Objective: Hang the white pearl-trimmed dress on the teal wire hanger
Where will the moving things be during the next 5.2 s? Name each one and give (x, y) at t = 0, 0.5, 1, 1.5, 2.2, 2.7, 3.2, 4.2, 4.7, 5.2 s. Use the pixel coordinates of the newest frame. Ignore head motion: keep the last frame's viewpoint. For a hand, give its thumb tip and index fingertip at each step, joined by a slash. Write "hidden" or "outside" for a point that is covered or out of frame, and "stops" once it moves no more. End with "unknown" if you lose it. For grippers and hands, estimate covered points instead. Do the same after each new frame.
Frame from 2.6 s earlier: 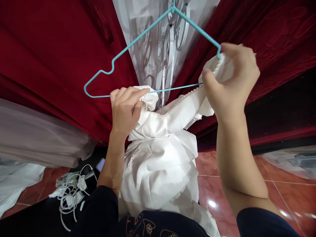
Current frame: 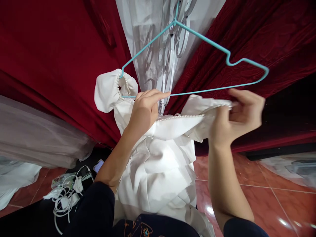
white pearl-trimmed dress: (159, 161) (162, 158) (161, 157) (161, 157) (159, 155) (160, 153) (159, 153) (160, 159) (161, 161) (160, 161)
teal wire hanger: (184, 63) (170, 64) (169, 64) (169, 63) (170, 64) (170, 64) (170, 64) (163, 64) stops
left hand: (155, 100)/(172, 96) (151, 102)/(168, 97) (149, 103)/(167, 98) (149, 101)/(165, 98) (106, 87)/(105, 63) (91, 83)/(95, 74) (97, 71)/(97, 81) (129, 105)/(134, 103) (145, 102)/(156, 97) (140, 100)/(153, 92)
right hand: (224, 106)/(230, 92) (266, 46)/(282, 38) (250, 42)/(261, 35) (193, 82)/(189, 73) (172, 103)/(165, 98) (175, 102)/(167, 97) (175, 101)/(167, 97) (171, 103)/(163, 96) (196, 91)/(202, 74) (245, 66)/(241, 57)

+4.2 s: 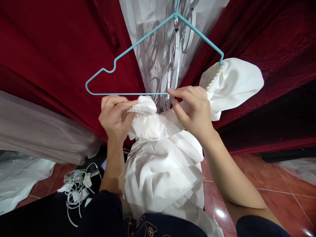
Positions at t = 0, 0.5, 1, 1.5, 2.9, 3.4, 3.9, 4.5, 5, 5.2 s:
white pearl-trimmed dress: (164, 158) (165, 160) (164, 161) (167, 166) (165, 160) (164, 160) (164, 163) (163, 159) stops
teal wire hanger: (167, 61) (168, 62) (167, 60) (180, 61) (189, 61) (189, 60) (191, 60) (175, 63) (175, 63) (170, 63)
left hand: (133, 104)/(137, 102) (149, 101)/(160, 95) (144, 99)/(156, 90) (151, 102)/(165, 91) (138, 57)/(139, 61) (144, 84)/(151, 86) (158, 96)/(169, 97) (152, 98)/(165, 99) (152, 98)/(163, 99) (148, 98)/(161, 99)
right hand: (175, 102)/(167, 94) (202, 88)/(209, 69) (260, 58)/(255, 49) (250, 94)/(244, 85) (197, 95)/(189, 95) (197, 95)/(189, 95) (225, 97)/(230, 81) (297, 34)/outside (268, 25)/outside (233, 39)/(247, 18)

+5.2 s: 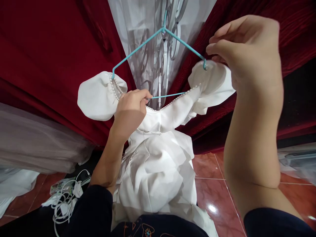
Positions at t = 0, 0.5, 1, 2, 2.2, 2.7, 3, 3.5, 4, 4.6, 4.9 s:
teal wire hanger: (160, 69) (167, 69) (164, 68) (166, 68) (163, 69) (161, 69) (160, 68) (161, 67) (165, 66) (175, 67) (176, 68)
left hand: (142, 101)/(153, 102) (147, 101)/(154, 101) (103, 89)/(104, 71) (90, 93)/(96, 99) (100, 110)/(108, 105) (134, 105)/(147, 93) (134, 105)/(148, 96) (131, 102)/(148, 95) (132, 101)/(149, 95) (129, 109)/(134, 99) (91, 105)/(77, 98)
right hand: (212, 52)/(221, 36) (166, 105)/(161, 98) (167, 103)/(161, 99) (164, 99)/(164, 100) (163, 99)/(163, 101) (165, 101)/(161, 100) (187, 89)/(196, 73) (220, 68)/(214, 60) (226, 92)/(223, 87) (185, 96)/(179, 95) (185, 98)/(180, 96)

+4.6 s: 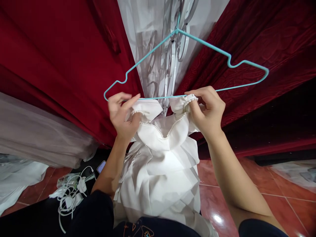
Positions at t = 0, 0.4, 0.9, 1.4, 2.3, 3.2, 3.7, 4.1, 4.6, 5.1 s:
white pearl-trimmed dress: (161, 165) (159, 165) (160, 165) (160, 164) (160, 160) (159, 159) (158, 159) (159, 161) (159, 158) (161, 158)
teal wire hanger: (182, 68) (182, 69) (186, 70) (187, 70) (175, 68) (171, 70) (169, 70) (170, 70) (167, 70) (173, 69)
left hand: (133, 110)/(139, 100) (97, 105)/(85, 98) (122, 64)/(119, 53) (127, 80)/(133, 81) (154, 99)/(170, 98) (152, 100)/(166, 101) (150, 101)/(165, 100) (152, 100)/(166, 102) (150, 101)/(164, 101) (150, 99)/(163, 93)
right hand: (191, 98)/(185, 96) (191, 100)/(186, 98) (191, 100)/(185, 98) (191, 101)/(185, 98) (242, 101)/(262, 91) (263, 61)/(260, 53) unknown

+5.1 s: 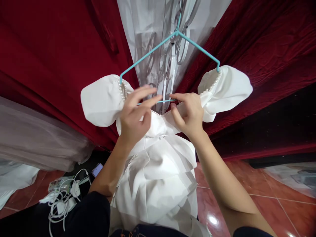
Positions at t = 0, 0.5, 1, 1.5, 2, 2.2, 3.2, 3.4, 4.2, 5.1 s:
white pearl-trimmed dress: (159, 163) (156, 161) (157, 164) (156, 168) (155, 166) (155, 167) (156, 170) (155, 170) (158, 168) (156, 163)
teal wire hanger: (173, 72) (175, 73) (169, 72) (170, 71) (166, 71) (165, 70) (182, 71) (182, 71) (185, 70) (165, 69)
left hand: (149, 103)/(162, 96) (96, 78)/(103, 72) (112, 118)/(118, 117) (134, 102)/(143, 99) (129, 102)/(141, 96) (129, 102)/(140, 94) (113, 115)/(111, 113) (98, 101)/(93, 99) (162, 100)/(173, 102) (151, 101)/(162, 103)
right hand: (173, 106)/(168, 99) (172, 107)/(165, 103) (171, 107)/(165, 103) (170, 111)/(163, 103) (224, 78)/(218, 67) (243, 79)/(233, 70) (191, 102)/(187, 100) (190, 102)/(187, 101) (190, 106)/(184, 100) (226, 55)/(224, 44)

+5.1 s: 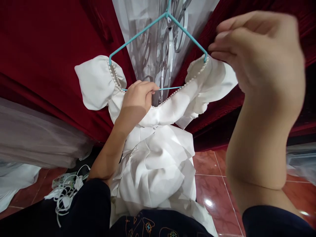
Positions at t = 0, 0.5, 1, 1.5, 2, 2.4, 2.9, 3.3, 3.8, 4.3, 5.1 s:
white pearl-trimmed dress: (157, 154) (157, 155) (157, 152) (158, 156) (159, 158) (158, 155) (158, 159) (159, 161) (156, 160) (156, 158) (159, 158)
teal wire hanger: (163, 58) (168, 61) (171, 59) (160, 61) (166, 61) (163, 58) (170, 57) (176, 57) (181, 59) stops
left hand: (149, 94)/(161, 94) (146, 91)/(158, 89) (90, 76)/(102, 65) (117, 109)/(127, 108) (134, 97)/(144, 92) (131, 97)/(143, 88) (131, 96)/(144, 91) (136, 97)/(148, 92) (107, 102)/(104, 105) (108, 44)/(104, 48) (158, 92)/(170, 93)
right hand: (224, 41)/(222, 29) (168, 100)/(165, 91) (173, 97)/(166, 91) (168, 96)/(164, 93) (184, 94)/(179, 84) (221, 65)/(217, 52) unknown

